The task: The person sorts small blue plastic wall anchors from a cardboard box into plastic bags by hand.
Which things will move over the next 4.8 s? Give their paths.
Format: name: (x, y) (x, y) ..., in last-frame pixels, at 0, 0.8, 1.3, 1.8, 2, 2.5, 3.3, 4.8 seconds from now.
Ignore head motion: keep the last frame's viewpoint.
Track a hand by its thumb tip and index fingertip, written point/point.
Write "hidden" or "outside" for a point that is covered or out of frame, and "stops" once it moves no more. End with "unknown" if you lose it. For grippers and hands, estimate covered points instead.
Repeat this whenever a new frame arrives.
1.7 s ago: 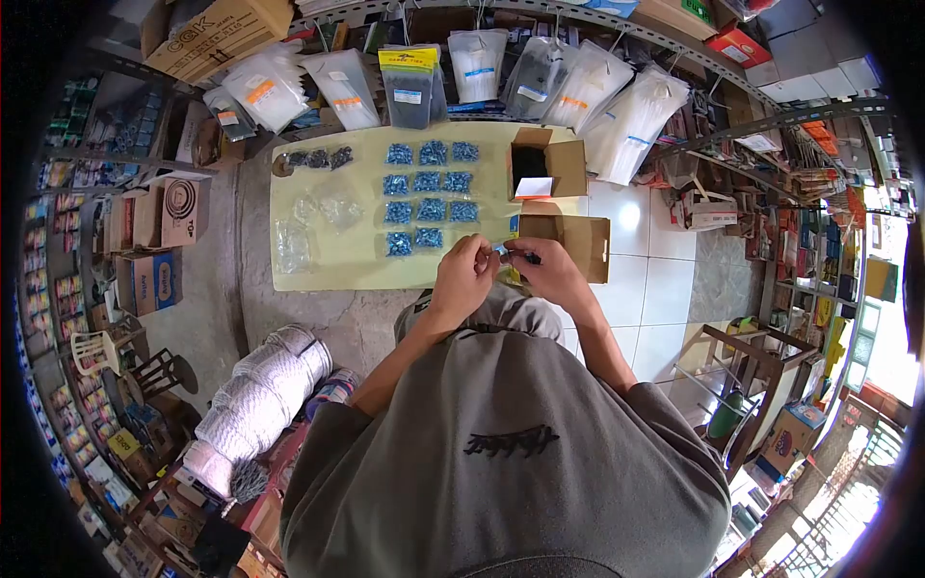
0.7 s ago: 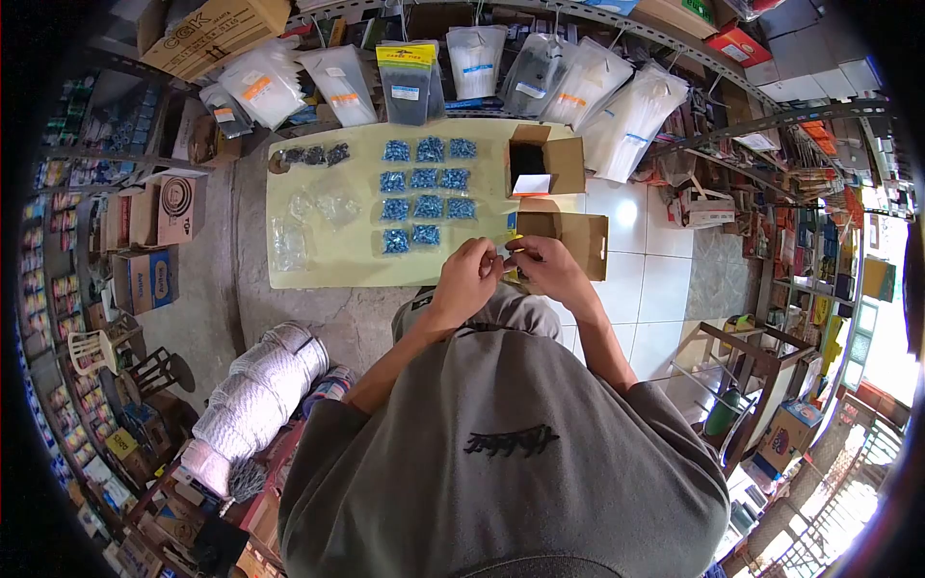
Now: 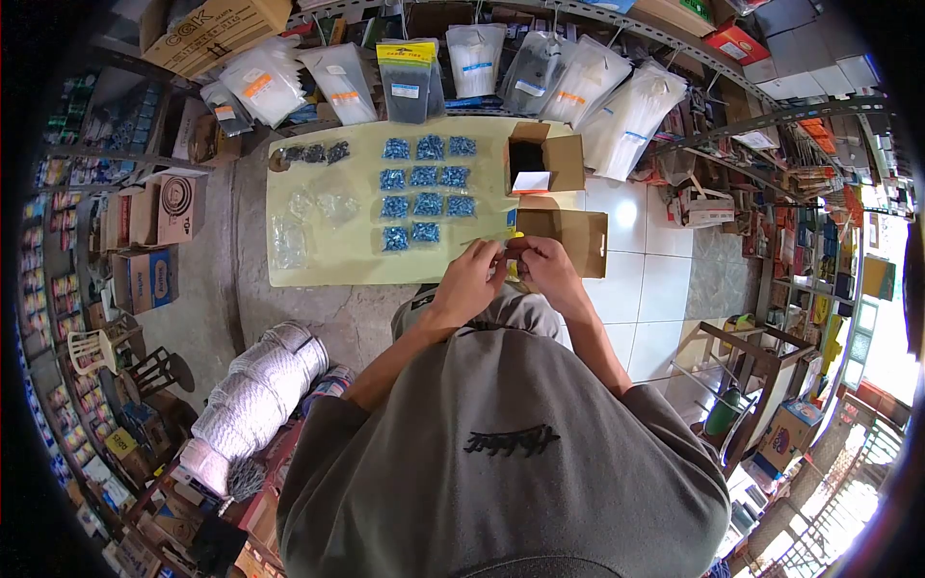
right hand: (523, 249)/(505, 249) (526, 263)/(505, 260) (530, 254)/(514, 258) (503, 264)/(514, 267) (510, 257)/(516, 261) (532, 252)/(519, 255) (535, 247)/(518, 246) (511, 261)/(506, 249)

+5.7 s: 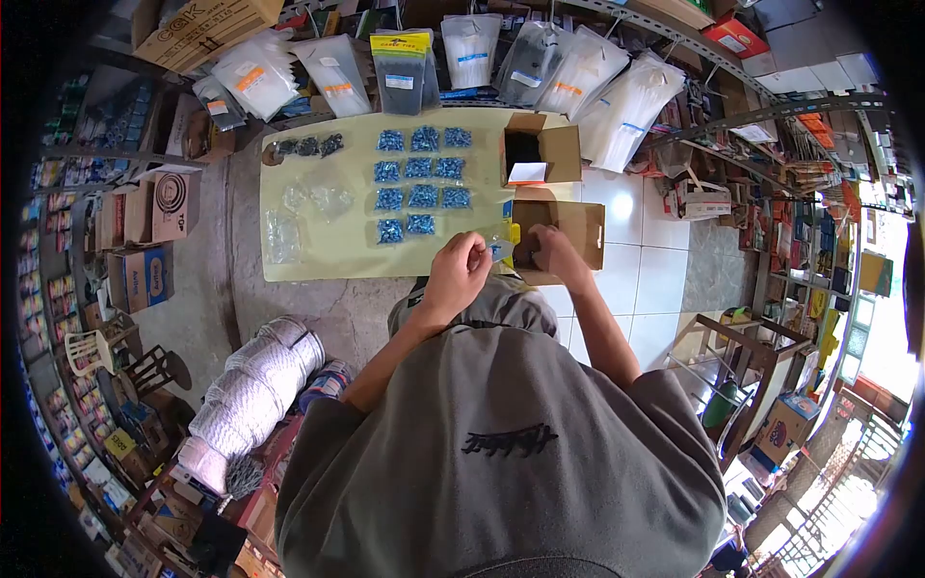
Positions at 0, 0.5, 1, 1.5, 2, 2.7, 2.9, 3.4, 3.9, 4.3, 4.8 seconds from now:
small clear plastic bag of blue anchors: (497, 250) (491, 245) (498, 236) (497, 235) (493, 236) (490, 237) (490, 235) (506, 234) (510, 237) stops
left hand: (489, 253)/(480, 252) (484, 245)/(474, 246) (490, 236)/(480, 237) (489, 235)/(479, 236) (485, 237)/(476, 238) (481, 236)/(473, 238) (481, 236)/(472, 238) (497, 233)/(488, 233) (501, 236)/(494, 234) (500, 239)/(493, 236) (500, 243)/(494, 239)
right hand: (537, 246)/(531, 230) (515, 258)/(518, 249) (515, 254)/(513, 251) (515, 256)/(517, 255) (518, 252)/(520, 251) (518, 247)/(518, 244) (524, 249)/(524, 243) (535, 230)/(536, 231) (526, 234)/(528, 233) (523, 240)/(523, 237) (520, 256)/(518, 252)

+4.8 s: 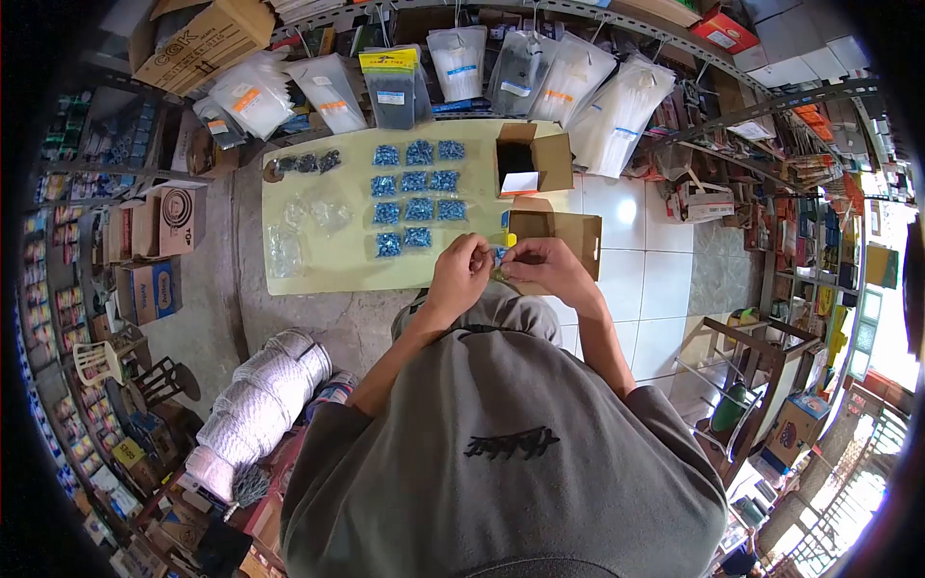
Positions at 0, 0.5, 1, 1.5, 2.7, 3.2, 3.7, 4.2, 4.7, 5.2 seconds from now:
small clear plastic bag of blue anchors: (500, 254) (500, 257) (499, 259) (488, 265) (387, 271) (420, 265) (470, 260) (468, 268) (474, 263) (493, 258)
left hand: (490, 254)/(483, 251) (489, 256)/(483, 253) (489, 258)/(483, 255) (480, 268)/(473, 264) (382, 273)/(374, 273) (416, 269)/(410, 265) (461, 264)/(453, 264) (462, 275)/(456, 278) (467, 270)/(462, 272) (488, 265)/(481, 266)
right hand: (508, 267)/(507, 262) (515, 255)/(508, 255) (513, 252)/(508, 253) (503, 265)/(502, 261) (441, 241)/(444, 235) (431, 279)/(432, 268) (525, 263)/(520, 255) (513, 262)/(508, 256) (514, 265)/(514, 262) (527, 261)/(526, 251)

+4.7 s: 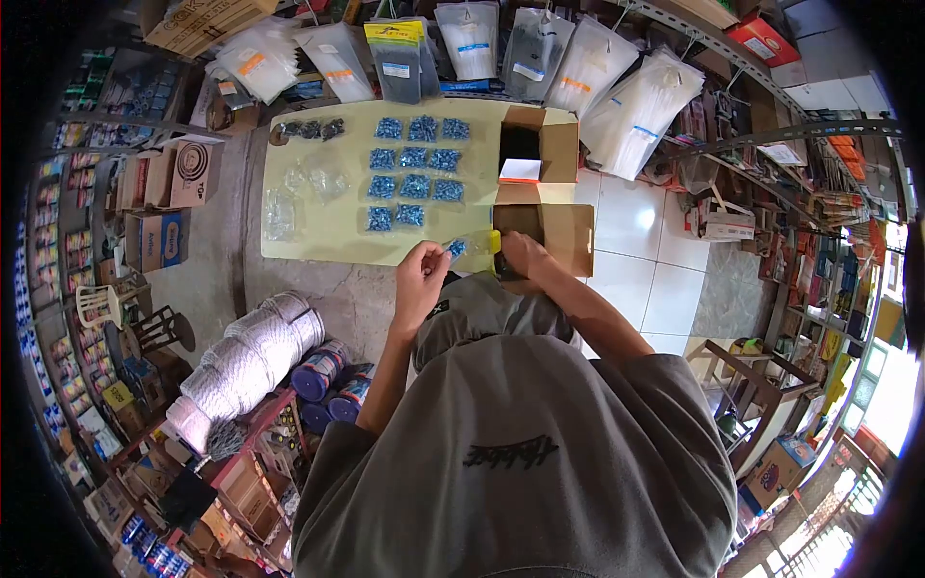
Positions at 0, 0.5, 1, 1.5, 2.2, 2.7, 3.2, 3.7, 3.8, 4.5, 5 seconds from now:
small clear plastic bag of blue anchors: (455, 249) (475, 247) (511, 257) (514, 262) (509, 260) (510, 257) (511, 259) (492, 248) (477, 247) (449, 257) (455, 254)
bunch of blue wall anchors: hidden (507, 249) (525, 258) (528, 263) (531, 260) hidden hidden hidden hidden hidden hidden
left hand: (447, 255)/(441, 257) (469, 253)/(461, 253) (505, 262)/(498, 254) (507, 266)/(500, 257) (504, 262)/(498, 258) (504, 261)/(498, 257) (505, 260)/(499, 256) (481, 252)/(474, 251) (468, 251)/(462, 251) (441, 260)/(436, 263) (445, 258)/(440, 259)
right hand: (507, 256)/(508, 253) (508, 254)/(510, 243) (524, 261)/(524, 251) (534, 267)/(537, 260) (521, 262)/(522, 250) (522, 262)/(525, 251) (527, 264)/(524, 251) (542, 249)/(540, 236) (528, 259)/(524, 247) (501, 261)/(500, 255) (510, 252)/(515, 247)

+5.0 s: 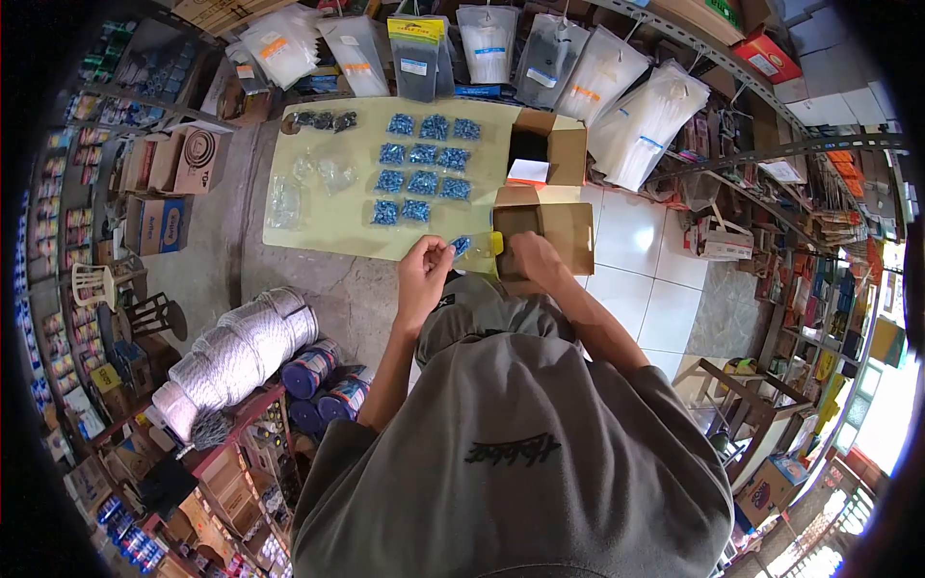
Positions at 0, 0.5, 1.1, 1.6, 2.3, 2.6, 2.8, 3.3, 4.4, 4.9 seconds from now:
small clear plastic bag of blue anchors: (461, 246) (487, 245) (483, 245) (464, 247) (477, 241) (506, 244) (519, 247) stops
bunch of blue wall anchors: hidden hidden hidden hidden (520, 259) (533, 245) (537, 241) (532, 248) hidden hidden
left hand: (451, 249)/(446, 251) (477, 248)/(470, 248) (474, 248)/(467, 249) (455, 251)/(449, 253) (467, 244)/(461, 244) (495, 247)/(488, 245) (509, 248)/(502, 245) stops
right hand: (514, 252)/(518, 248) (498, 246)/(500, 234) (528, 249)/(526, 245) (522, 267)/(519, 261) (527, 267)/(523, 253) (536, 253)/(532, 243) (538, 249)/(535, 239) (531, 254)/(532, 244) (533, 253)/(535, 241) (534, 254)/(538, 240)

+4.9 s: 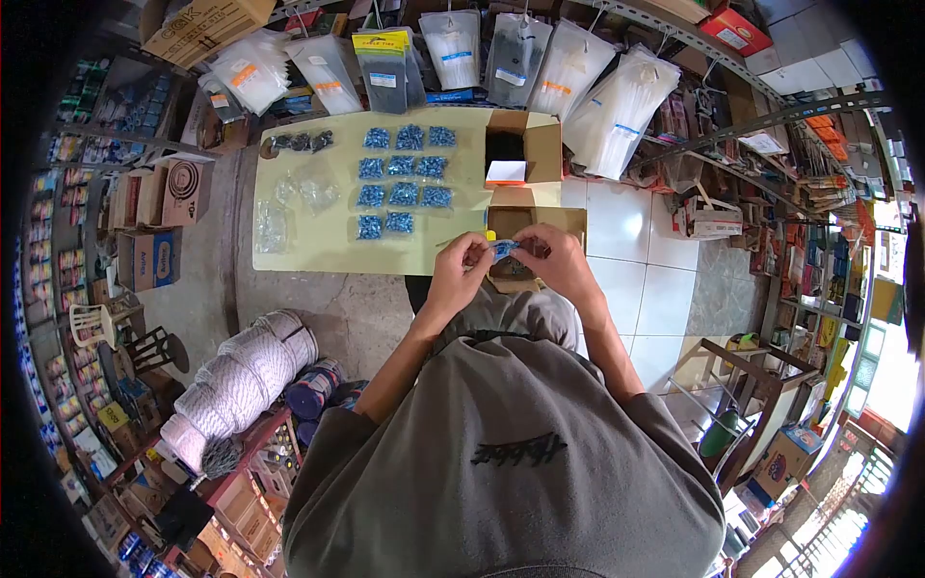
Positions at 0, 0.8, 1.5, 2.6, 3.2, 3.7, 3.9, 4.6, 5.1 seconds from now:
small clear plastic bag of blue anchors: (502, 250) (477, 245) (469, 248) (494, 250) (492, 251) (491, 250) (487, 248) (481, 246) (497, 250)
left hand: (491, 251)/(486, 250) (468, 248)/(462, 250) (461, 251)/(456, 254) (485, 252)/(480, 253) (484, 251)/(479, 252) (480, 251)/(476, 253) (476, 252)/(471, 254) (473, 248)/(467, 250) (488, 251)/(482, 252)
right hand: (517, 254)/(520, 240) (506, 260)/(506, 256) (501, 258)/(506, 248) (507, 244)/(511, 232) (505, 255)/(506, 243) (509, 263)/(510, 258) (503, 257)/(509, 252) (509, 258)/(511, 253) (510, 254)/(510, 244)

